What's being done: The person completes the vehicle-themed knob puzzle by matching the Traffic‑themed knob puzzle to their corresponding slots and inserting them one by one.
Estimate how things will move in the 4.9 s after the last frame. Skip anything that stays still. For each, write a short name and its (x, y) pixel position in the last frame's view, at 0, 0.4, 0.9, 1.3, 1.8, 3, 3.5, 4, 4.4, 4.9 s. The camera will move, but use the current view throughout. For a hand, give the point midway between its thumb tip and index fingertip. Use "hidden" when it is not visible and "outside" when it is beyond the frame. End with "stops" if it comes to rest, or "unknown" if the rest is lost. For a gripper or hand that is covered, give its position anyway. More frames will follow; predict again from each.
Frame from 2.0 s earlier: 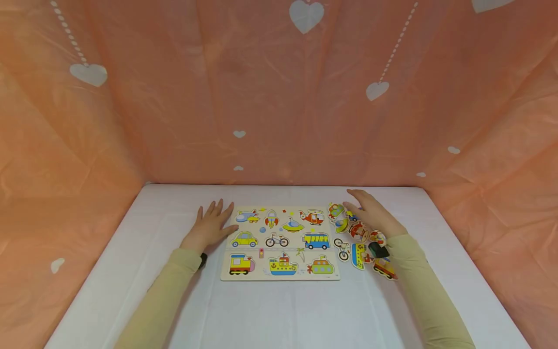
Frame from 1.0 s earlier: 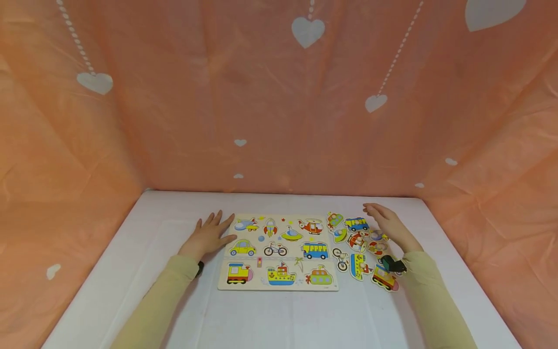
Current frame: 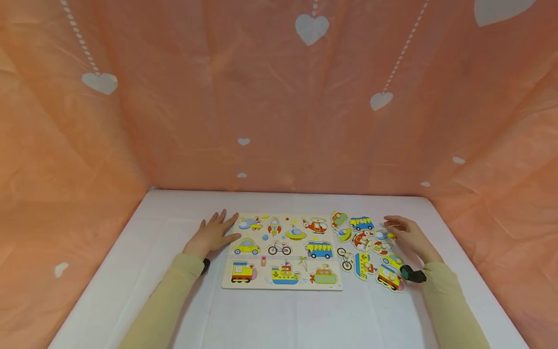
blue and white airplane puzzle piece: (385, 236) (385, 236) (385, 236) (384, 235) (383, 235) (382, 232) (372, 224) (346, 218) (317, 222) (294, 223)
right hand: (382, 223) (382, 229) (381, 233) (381, 233) (380, 233) (380, 230) (371, 225) (345, 218) (317, 220) (294, 222)

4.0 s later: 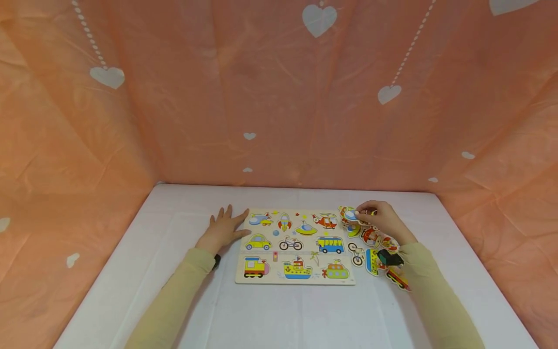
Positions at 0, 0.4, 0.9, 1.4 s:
blue and white airplane puzzle piece: (355, 215) (326, 219) (303, 219) (285, 221)
right hand: (352, 214) (324, 216) (301, 218) (284, 218)

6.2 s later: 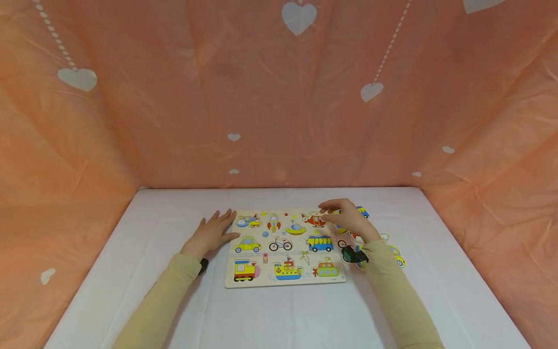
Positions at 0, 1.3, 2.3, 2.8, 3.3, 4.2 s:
right hand: (317, 212) (374, 233) (378, 238) (377, 238) (378, 239) (374, 227)

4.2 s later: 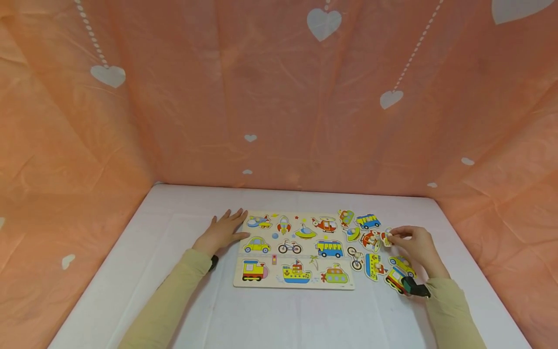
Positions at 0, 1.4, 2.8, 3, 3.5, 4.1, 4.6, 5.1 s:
red and white rocket puzzle piece: (388, 238) (325, 225) (285, 226) stops
right hand: (385, 237) (326, 225) (285, 224) stops

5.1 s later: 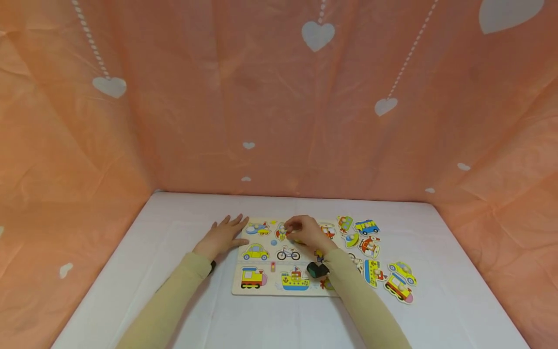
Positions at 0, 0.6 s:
right hand: (282, 232) (294, 229)

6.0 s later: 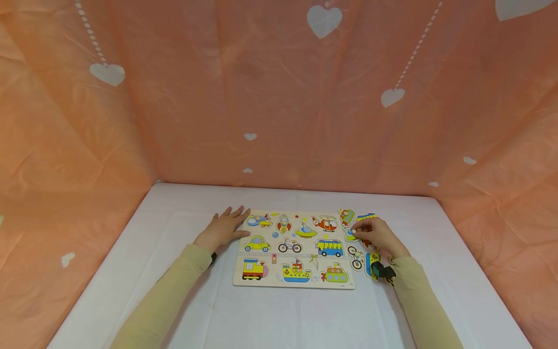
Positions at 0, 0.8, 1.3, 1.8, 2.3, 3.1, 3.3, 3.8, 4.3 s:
yellow and blue UFO puzzle piece: (352, 234) (350, 235) (346, 233) (336, 232) (324, 230) (310, 229) (308, 230) (305, 231) (303, 231)
right hand: (350, 232) (349, 233) (346, 233) (337, 231) (325, 228) (310, 228) (308, 229) (305, 231) (302, 232)

